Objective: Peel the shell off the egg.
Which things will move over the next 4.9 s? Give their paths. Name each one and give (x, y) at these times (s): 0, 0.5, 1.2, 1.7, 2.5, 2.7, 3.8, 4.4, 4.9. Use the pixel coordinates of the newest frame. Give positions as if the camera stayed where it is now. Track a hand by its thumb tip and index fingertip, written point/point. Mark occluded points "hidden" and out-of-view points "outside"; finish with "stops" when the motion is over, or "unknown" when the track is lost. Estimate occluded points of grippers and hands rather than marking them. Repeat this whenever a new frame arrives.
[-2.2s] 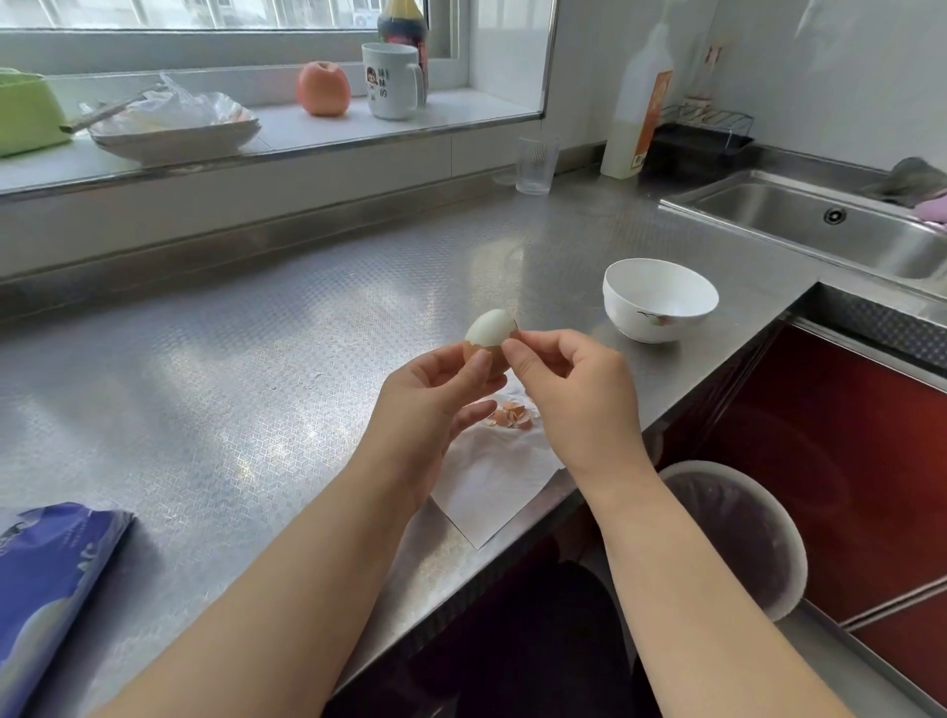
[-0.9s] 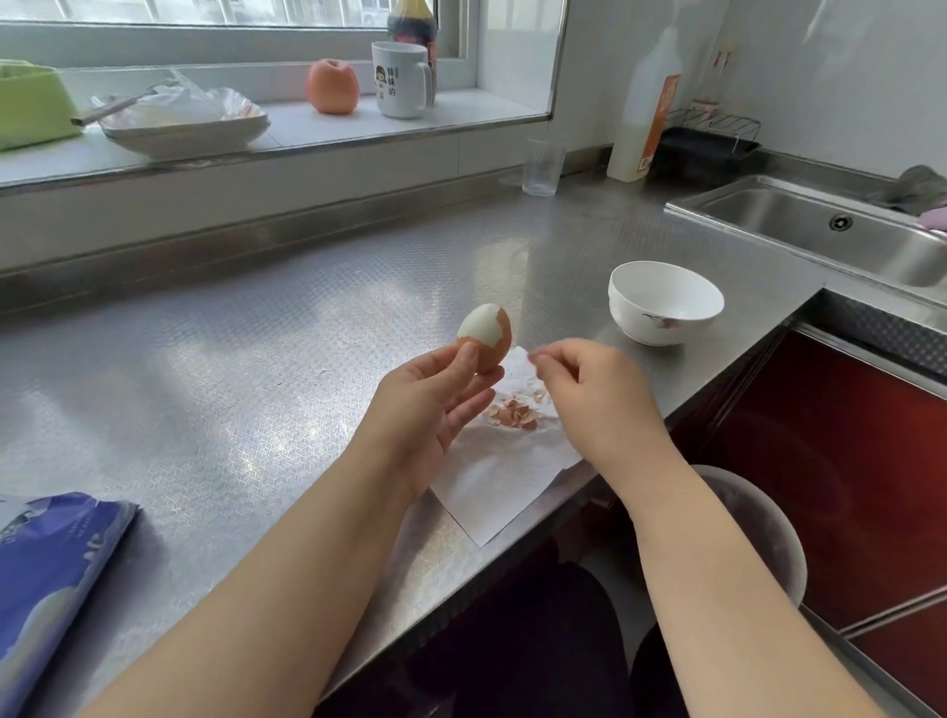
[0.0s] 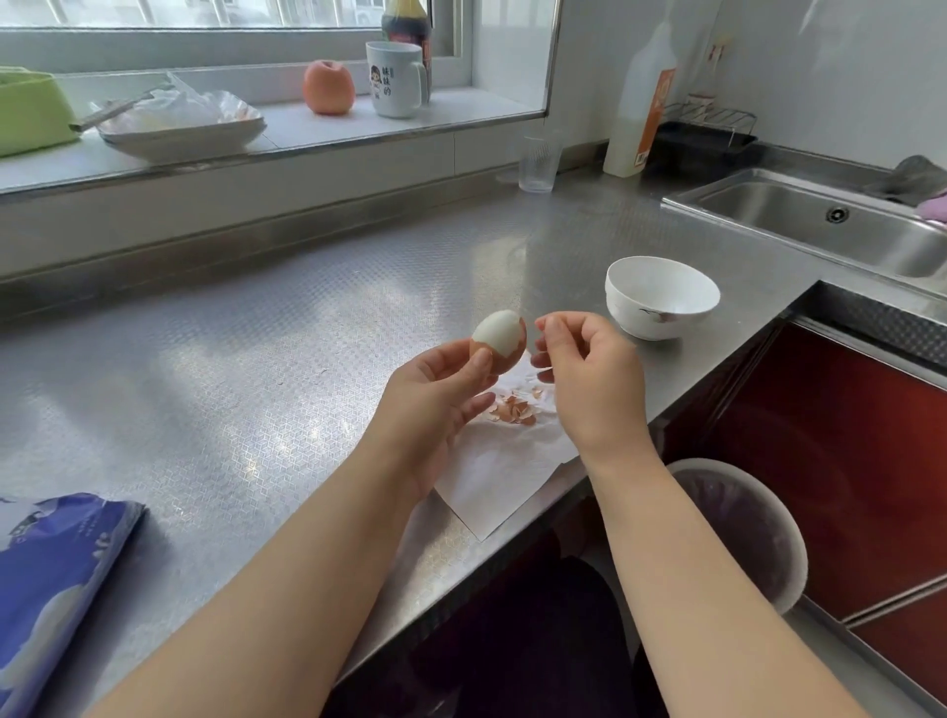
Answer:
boiled egg: (499, 339) (496, 336) (497, 330) (495, 331) (501, 338) (490, 327) (485, 326) (482, 326) (472, 323)
left hand: (488, 356)/(492, 343) (489, 355)/(495, 337) (483, 351)/(492, 336) (482, 355)/(499, 341) (480, 353)/(500, 341) (472, 348)/(490, 335) (477, 347)/(492, 336) (468, 343)/(494, 336) (458, 340)/(486, 335)
right hand: (550, 319)/(537, 328) (529, 323)/(518, 310) (547, 317)/(540, 319) (520, 321)/(511, 300) (535, 302)/(533, 311) (528, 330)/(538, 342) (533, 307)/(520, 325) (550, 318)/(532, 326) (539, 351)/(512, 333)

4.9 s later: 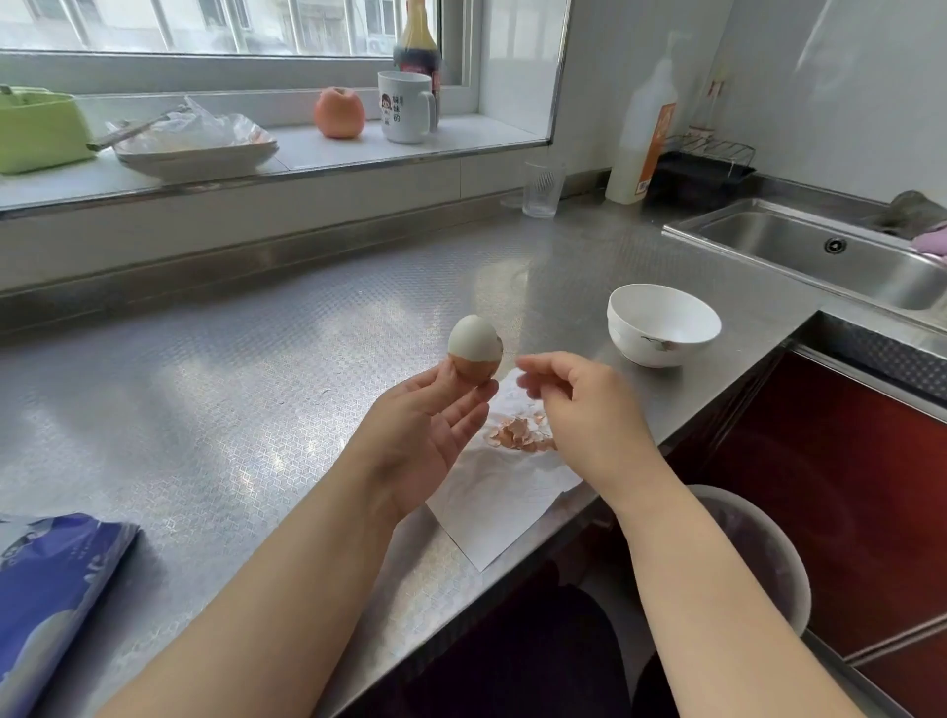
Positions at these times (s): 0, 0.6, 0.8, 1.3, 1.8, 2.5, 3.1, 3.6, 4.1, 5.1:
boiled egg: (475, 348) (491, 349) (494, 350) (487, 344) (480, 343) (508, 348) (494, 340) (498, 340) (477, 336) (483, 333)
left hand: (461, 365)/(489, 360) (493, 375)/(486, 357) (497, 377)/(493, 361) (478, 364)/(505, 361) (468, 358)/(503, 360) (485, 368)/(499, 361) (499, 376)/(492, 350) (502, 375)/(500, 357) (469, 364)/(496, 352) (478, 367)/(494, 349)
right hand: (541, 377)/(514, 358) (524, 346)/(517, 350) (530, 343)/(525, 348) (569, 336)/(547, 344) (534, 363)/(537, 377) (536, 348)/(526, 344) (521, 347)/(509, 347) (538, 342)/(522, 354) (537, 351)/(530, 356) (512, 341)/(502, 343)

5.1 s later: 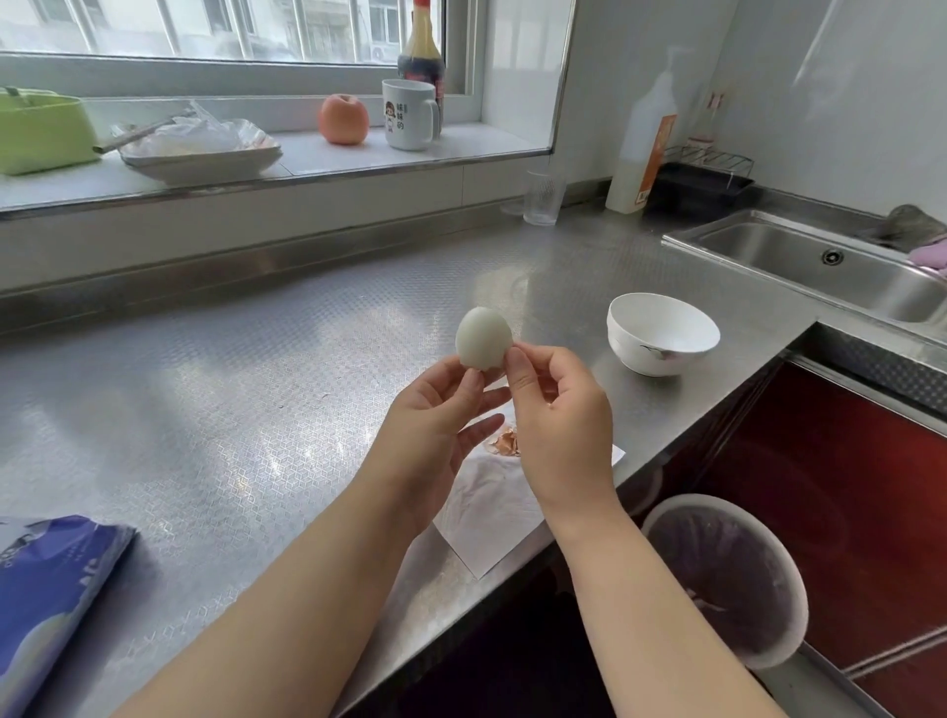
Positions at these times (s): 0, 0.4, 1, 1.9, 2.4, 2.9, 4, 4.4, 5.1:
boiled egg: (484, 340) (488, 342) (466, 333) (514, 375) (560, 379) (547, 386) (541, 379) (556, 382) (540, 390)
left hand: (478, 373)/(495, 356) (475, 374)/(498, 359) (458, 363)/(479, 347) (489, 388)/(507, 359) (453, 403)/(492, 393) (522, 391)/(518, 368) (487, 374)/(493, 374) (486, 404)/(496, 390) (522, 389)/(519, 360)
right hand: (513, 348)/(503, 350) (524, 352)/(517, 365) (529, 389)/(519, 386) (522, 368)/(526, 333) (579, 374)/(564, 364) (558, 384)/(543, 370) (559, 382)/(522, 377) (574, 383)/(547, 378) (554, 390)/(536, 372)

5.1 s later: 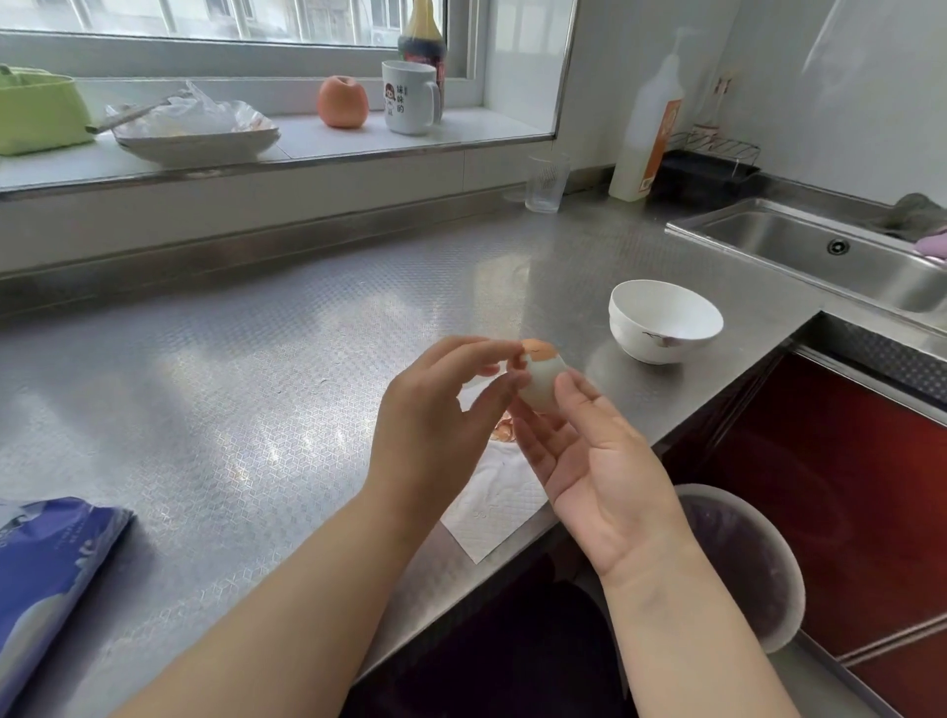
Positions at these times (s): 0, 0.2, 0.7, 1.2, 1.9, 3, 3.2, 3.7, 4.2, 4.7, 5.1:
boiled egg: (540, 375) (538, 377) (527, 379) (551, 374) (561, 375) (535, 391) (542, 387) (562, 379) (556, 379) (545, 382) (544, 379)
left hand: (522, 373)/(519, 344) (510, 372)/(517, 350) (491, 355)/(500, 347) (483, 365)/(485, 365) (493, 395)/(476, 398) (502, 361)/(511, 358) (488, 354)/(495, 356) (482, 382)/(494, 378) (485, 392)/(492, 344) (523, 383)/(518, 359) (518, 371)/(522, 356)
right hand: (554, 375)/(536, 357) (549, 379)/(538, 360) (545, 378)/(524, 361) (564, 370)/(531, 363) (580, 365)/(544, 369) (558, 377)/(522, 380) (565, 377)/(520, 379) (588, 370)/(544, 374) (579, 373)/(539, 372) (560, 383)/(528, 369) (550, 377)/(544, 360)

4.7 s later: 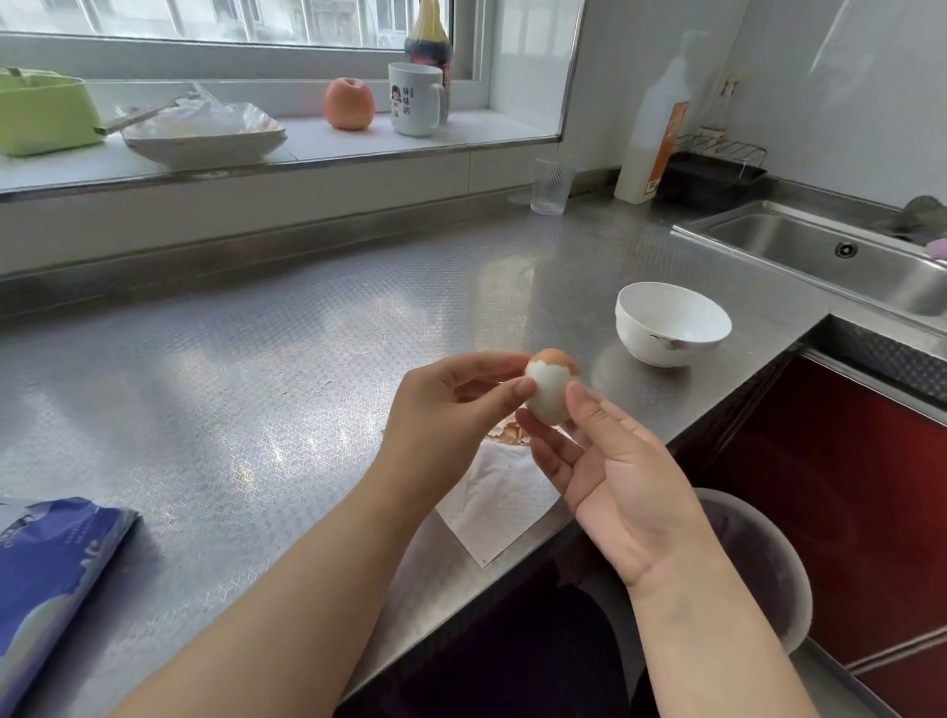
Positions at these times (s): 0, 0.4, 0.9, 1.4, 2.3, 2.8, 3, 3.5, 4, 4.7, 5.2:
left hand: (530, 385)/(525, 361) (526, 373)/(529, 358) (517, 370)/(525, 359) (496, 370)/(513, 368) (521, 377)/(530, 354) (504, 370)/(524, 357) (495, 365)/(512, 355) (488, 383)/(514, 363) (536, 393)/(535, 360) (509, 358)/(522, 354) (499, 360)/(517, 366)
right hand: (568, 386)/(535, 371) (558, 380)/(551, 362) (560, 377)/(547, 365) (592, 365)/(548, 380) (548, 378)/(559, 368) (556, 378)/(550, 371) (566, 379)/(537, 375) (583, 375)/(550, 371) (573, 386)/(555, 381) (567, 378)/(534, 371) (581, 384)/(541, 384)

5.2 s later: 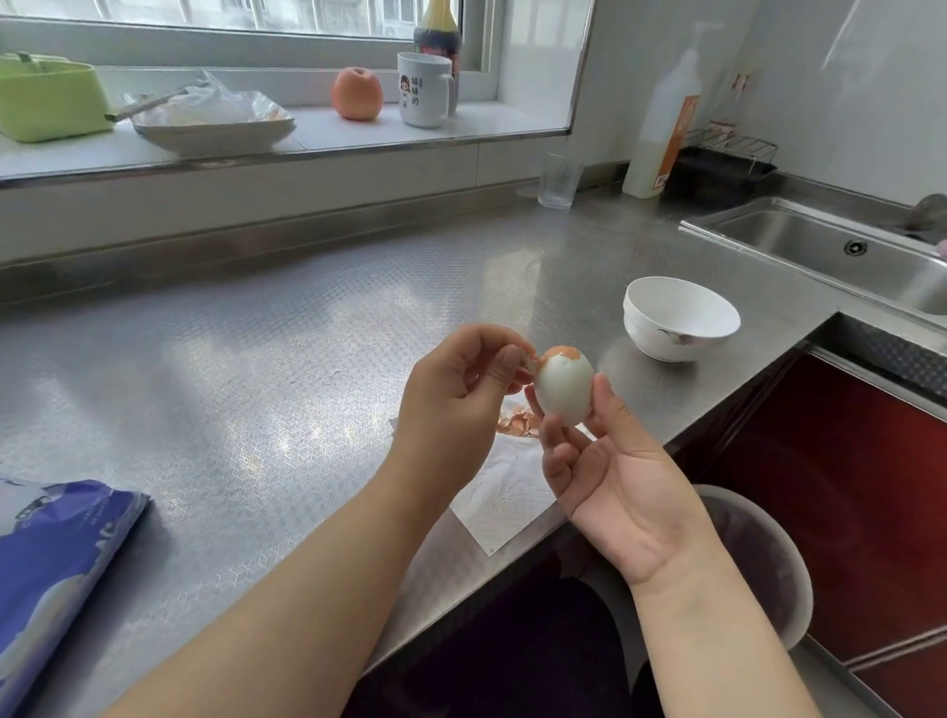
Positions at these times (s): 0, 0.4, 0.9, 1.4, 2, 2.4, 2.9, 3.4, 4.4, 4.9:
boiled egg: (564, 385) (583, 382) (569, 390) (560, 384) (577, 374) (568, 383) (565, 382) (561, 377) (555, 374) (565, 370)
left hand: (509, 351)/(527, 358) (520, 381)/(526, 372) (545, 384)/(545, 362) (526, 363)/(539, 353) (503, 365)/(526, 366) (554, 388)/(544, 362) (532, 368)/(542, 348) (520, 363)/(537, 349) (552, 387)/(532, 359) (515, 359)/(530, 345)
right hand: (591, 376)/(551, 376) (613, 368)/(557, 372) (596, 380)/(558, 375) (573, 387)/(550, 371) (604, 369)/(558, 369) (593, 371)/(553, 368) (591, 366)/(544, 376) (577, 371)/(538, 377) (562, 372)/(532, 361) (582, 360)/(537, 365)

